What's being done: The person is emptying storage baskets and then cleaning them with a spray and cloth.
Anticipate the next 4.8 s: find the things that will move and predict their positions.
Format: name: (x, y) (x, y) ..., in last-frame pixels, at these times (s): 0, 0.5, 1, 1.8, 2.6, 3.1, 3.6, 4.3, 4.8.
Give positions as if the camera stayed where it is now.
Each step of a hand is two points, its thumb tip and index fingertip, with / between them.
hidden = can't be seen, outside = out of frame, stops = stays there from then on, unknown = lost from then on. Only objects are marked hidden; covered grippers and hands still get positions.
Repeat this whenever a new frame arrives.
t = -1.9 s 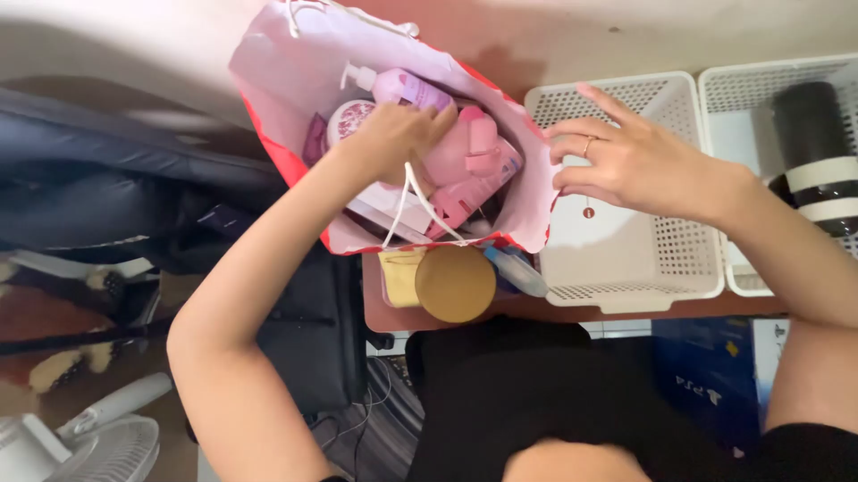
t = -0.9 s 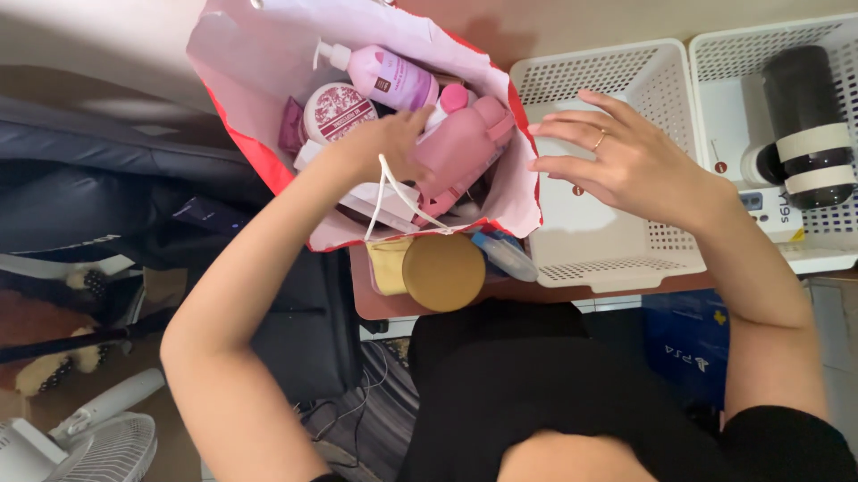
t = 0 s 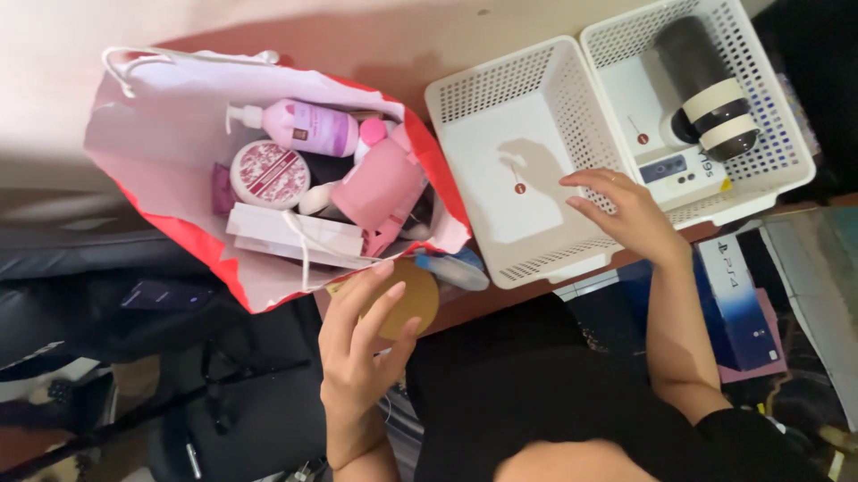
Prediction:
black bottle with cream bands: (705, 88) (732, 49) (734, 49) outside (762, 22) (724, 45) (318, 157) (235, 141) (247, 142)
left hand: (418, 310)/(394, 283) (553, 257)/(540, 239) (606, 158)/(596, 125) (694, 90)/(650, 14) (711, 91)/(651, 35) (689, 175)/(592, 115) (198, 221)/(146, 210) (135, 186)/(105, 148) (140, 170)/(107, 139)
right hand: (571, 203)/(566, 182) (705, 120)/(754, 62) (697, 135)/(736, 68) (738, 12)/outside (696, 116)/(661, 45) (656, 133)/outside (323, 176)/(286, 119) (284, 162)/(194, 100) (282, 184)/(188, 118)

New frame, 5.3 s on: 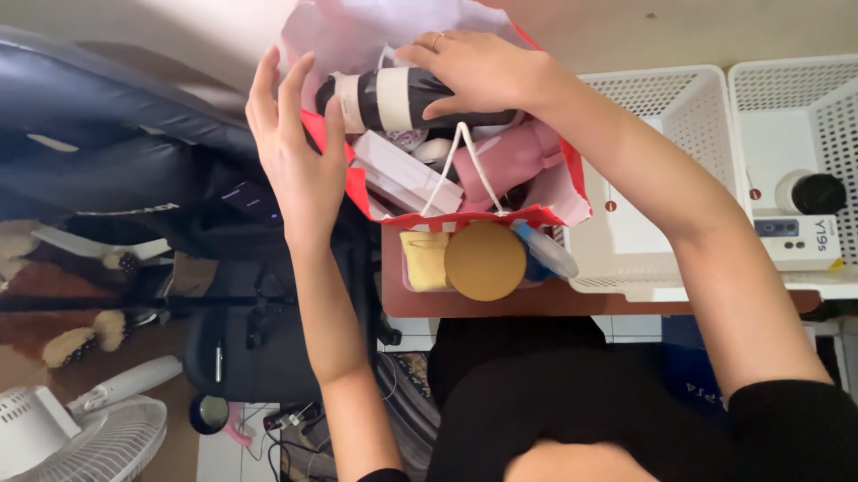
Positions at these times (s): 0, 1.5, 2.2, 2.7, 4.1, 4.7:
black bottle with cream bands: (418, 99) (435, 116) stops
small white jar with black lid: (810, 193) (804, 198) (810, 172) (795, 219) (438, 164) (439, 195)
left hand: (336, 104)/(311, 64) (808, 213)/(805, 184) (762, 198)/(750, 178) (832, 220)/(795, 187) (435, 249)/(421, 226) (416, 236)/(415, 227)
right hand: (430, 116)/(401, 50) (786, 200)/(798, 155) (807, 202)/(823, 145) (806, 265)/(828, 176) (458, 204)/(405, 153) (462, 227)/(401, 198)

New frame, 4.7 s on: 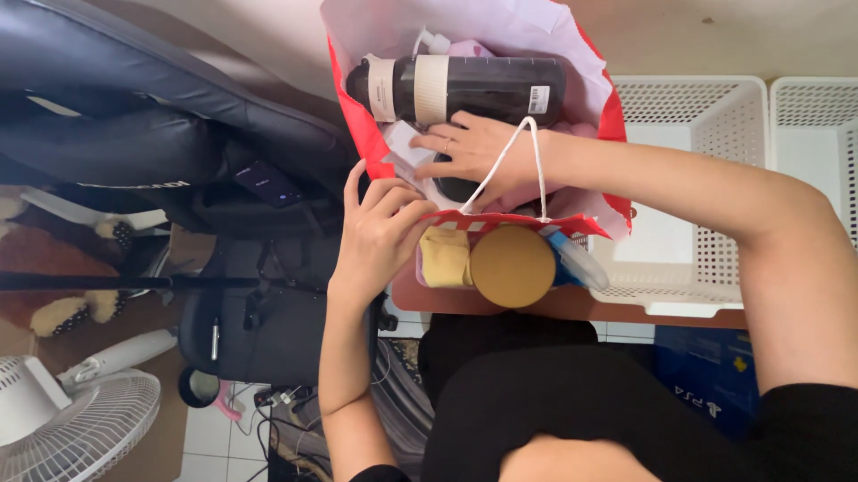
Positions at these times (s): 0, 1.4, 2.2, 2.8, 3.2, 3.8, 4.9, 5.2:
small white jar with black lid: (456, 178) (443, 193) stops
white phone box: (844, 270) (844, 270) (805, 266) (797, 243) (809, 189) (809, 195) (441, 56) (418, 57)
left hand: (430, 219)/(431, 210) (531, 245)/(538, 219) (814, 259)/(827, 238) (794, 241)/(796, 225) (785, 244)/(780, 229) (838, 238)/(775, 195) (396, 210)/(378, 179) (376, 175)/(359, 144)
right hand: (477, 214)/(416, 178) outside (811, 297)/(783, 224) (802, 280)/(780, 209) (809, 239)/(821, 165) outside (517, 126)/(522, 56) (478, 84)/(442, 57)

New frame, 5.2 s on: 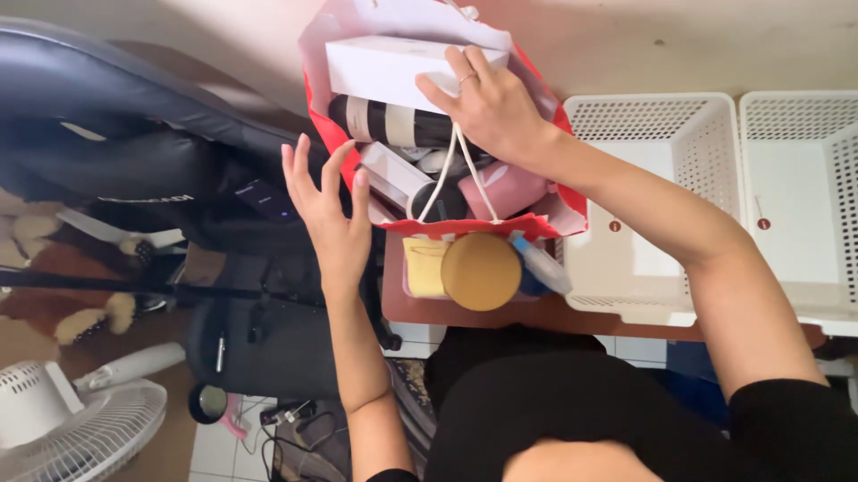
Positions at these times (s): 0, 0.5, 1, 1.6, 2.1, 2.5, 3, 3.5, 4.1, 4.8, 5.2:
blue spray bottle: (535, 273) (535, 273) (535, 273) (518, 267) (535, 268) (675, 271) (770, 251) (739, 257) (706, 263) (786, 288) outside
canister with gold lid: (481, 272) (481, 272) (481, 272) (481, 272) (465, 264) (458, 261) (476, 244) (484, 245) stops
folded yellow cloth: (424, 266) (424, 266) (424, 266) (424, 266) (424, 266) (424, 266) (424, 266) (424, 266) (411, 250) (358, 255) (424, 337)
left hand: (364, 174)/(349, 146) (369, 180)/(352, 148) (361, 200)/(337, 172) (404, 287)/(388, 268) (499, 295)/(418, 262) (498, 276)/(463, 264) (516, 260)/(477, 249) (522, 269)/(487, 250) (421, 251)/(392, 250) (356, 260)/(339, 247) (456, 370)/(397, 334)
right hand: (459, 94)/(424, 70) (456, 120)/(421, 67) (561, 135)/(563, 104) (515, 294)/(522, 241) (535, 268)/(543, 238) (713, 242)/(724, 203) (839, 209)/(847, 183) (818, 204)/(814, 181) (792, 216)/(770, 197) outside outside

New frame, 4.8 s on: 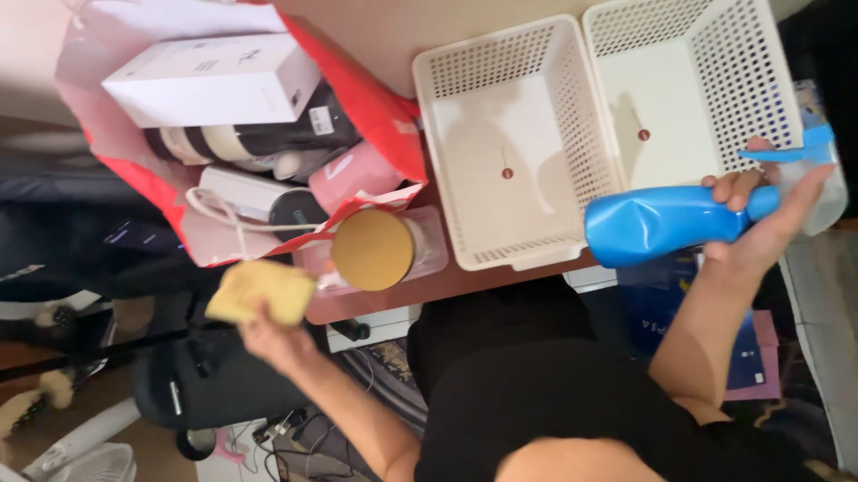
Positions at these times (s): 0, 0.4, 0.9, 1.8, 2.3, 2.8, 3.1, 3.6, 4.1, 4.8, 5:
blue spray bottle: (681, 218) (856, 190) outside outside outside (799, 90) (857, 77) outside outside (857, 122) (803, 142)
folded yellow cloth: (263, 293) (322, 390) (538, 215) (525, 188) (513, 218) (483, 251) (484, 237) (518, 205) (519, 205) (520, 262) (511, 286)
left hand: (258, 301)/(239, 291) (344, 426)/(286, 395) (533, 237)/(486, 212) (520, 201)/(482, 181) (508, 228)/(479, 211) (479, 263)/(450, 249) (482, 248)/(457, 237) (510, 214)/(487, 197) (510, 213)/(485, 194) (517, 274)/(488, 255) (511, 298)/(482, 280)
right hand: (830, 183)/(752, 164) outside outside outside (797, 56)/(785, 67) (707, 104)/(713, 102) (761, 73)/(783, 79) (814, 119)/(809, 119) outside outside/(836, 87) (853, 137)/(776, 110)

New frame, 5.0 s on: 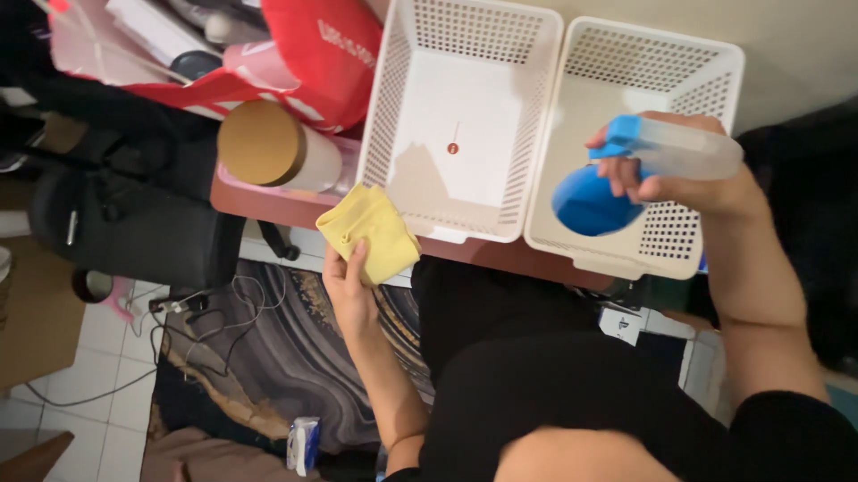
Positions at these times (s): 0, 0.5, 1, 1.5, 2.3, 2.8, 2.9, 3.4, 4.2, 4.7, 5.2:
blue spray bottle: (610, 190) (298, 224) (157, 177) (165, 148) (159, 138) (182, 139) stops
folded yellow cloth: (367, 233) (216, 259) (162, 217) (197, 185) (165, 196) (361, 210) (435, 213) (628, 120) (542, 150) (559, 104) (552, 129)
left hand: (362, 243)/(349, 218) (208, 272)/(191, 251) (150, 220)/(143, 205) (187, 181)/(187, 171) (157, 199)/(149, 187) (354, 225)/(359, 194) (420, 212)/(425, 178) (560, 228)/(548, 184) (577, 286)/(540, 261) stops
right hand: (632, 196)/(602, 152) (266, 261)/(234, 195) (154, 186)/(118, 129) (172, 146)/(139, 100) (166, 169)/(142, 117) (366, 249)/(352, 159) (437, 225)/(434, 178) (620, 119)/(620, 107) (548, 169)/(531, 141) (573, 109)/(559, 91) (565, 144)/(544, 125)

